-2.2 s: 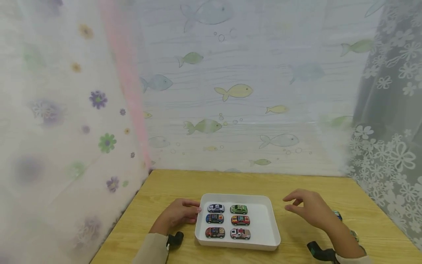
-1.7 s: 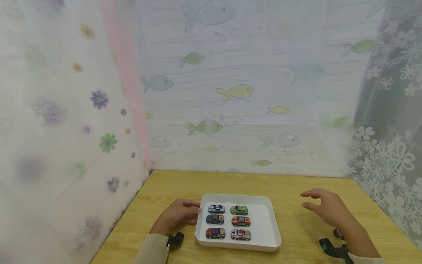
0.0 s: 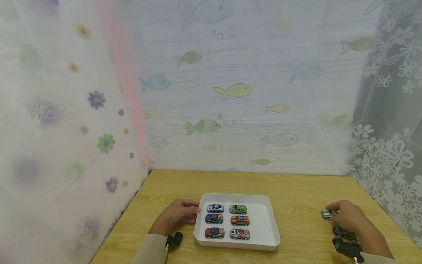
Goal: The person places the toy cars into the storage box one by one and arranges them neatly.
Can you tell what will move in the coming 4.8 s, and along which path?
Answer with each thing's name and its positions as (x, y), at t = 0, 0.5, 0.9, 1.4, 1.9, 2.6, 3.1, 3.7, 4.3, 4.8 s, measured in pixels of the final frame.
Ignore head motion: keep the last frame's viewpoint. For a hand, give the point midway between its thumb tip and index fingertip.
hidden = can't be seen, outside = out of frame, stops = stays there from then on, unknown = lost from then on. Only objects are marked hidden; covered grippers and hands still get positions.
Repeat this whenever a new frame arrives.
white, blue and green toy car: (330, 215) (323, 214) (318, 213) (308, 212) (301, 207) (289, 195) (275, 190) (265, 195) (258, 200) (258, 204)
right hand: (327, 215) (319, 214) (313, 213) (304, 210) (299, 208) (286, 196) (273, 190) (264, 195) (258, 199) (257, 203)

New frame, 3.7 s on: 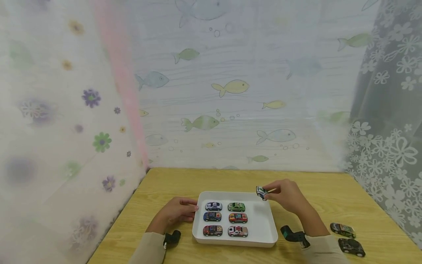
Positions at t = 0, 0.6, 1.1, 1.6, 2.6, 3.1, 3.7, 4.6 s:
white, blue and green toy car: (262, 193) (256, 198) (256, 202) (257, 205) stops
right hand: (262, 193) (256, 197) (255, 201) (257, 204) (258, 206) (259, 205) (269, 198) (314, 215)

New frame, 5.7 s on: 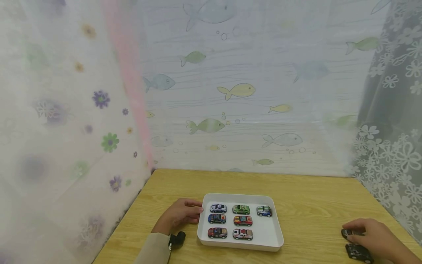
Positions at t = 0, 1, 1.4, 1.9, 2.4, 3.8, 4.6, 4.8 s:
dark green patterned toy car: (352, 234) (313, 209) (297, 204) (282, 200) (273, 200) (264, 214) (264, 220) (264, 221)
right hand: (340, 233) (305, 207) (293, 203) (280, 199) (271, 199) (261, 214) (260, 219) (261, 220)

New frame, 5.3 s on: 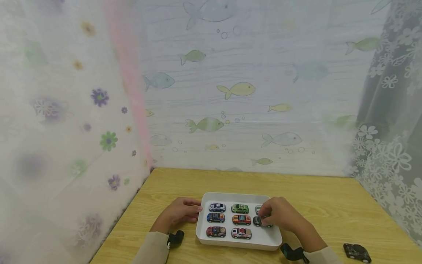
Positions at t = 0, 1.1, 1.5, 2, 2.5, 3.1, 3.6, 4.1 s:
right hand: (259, 220) (258, 217) (269, 215) (287, 221) (308, 228) (328, 233) (347, 246) (352, 252)

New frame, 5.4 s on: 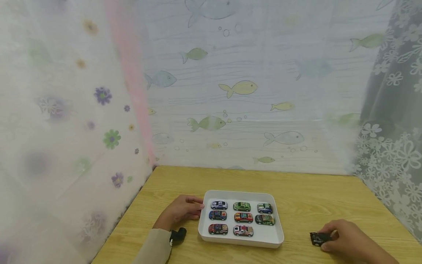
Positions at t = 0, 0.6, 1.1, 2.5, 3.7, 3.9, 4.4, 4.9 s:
black toy car: (321, 239) (298, 234) (294, 233) (272, 216) (267, 227) (267, 230) (267, 232) hidden
right hand: (317, 241) (295, 237) (292, 234) (268, 213) (263, 228) (263, 229) (263, 231) unknown

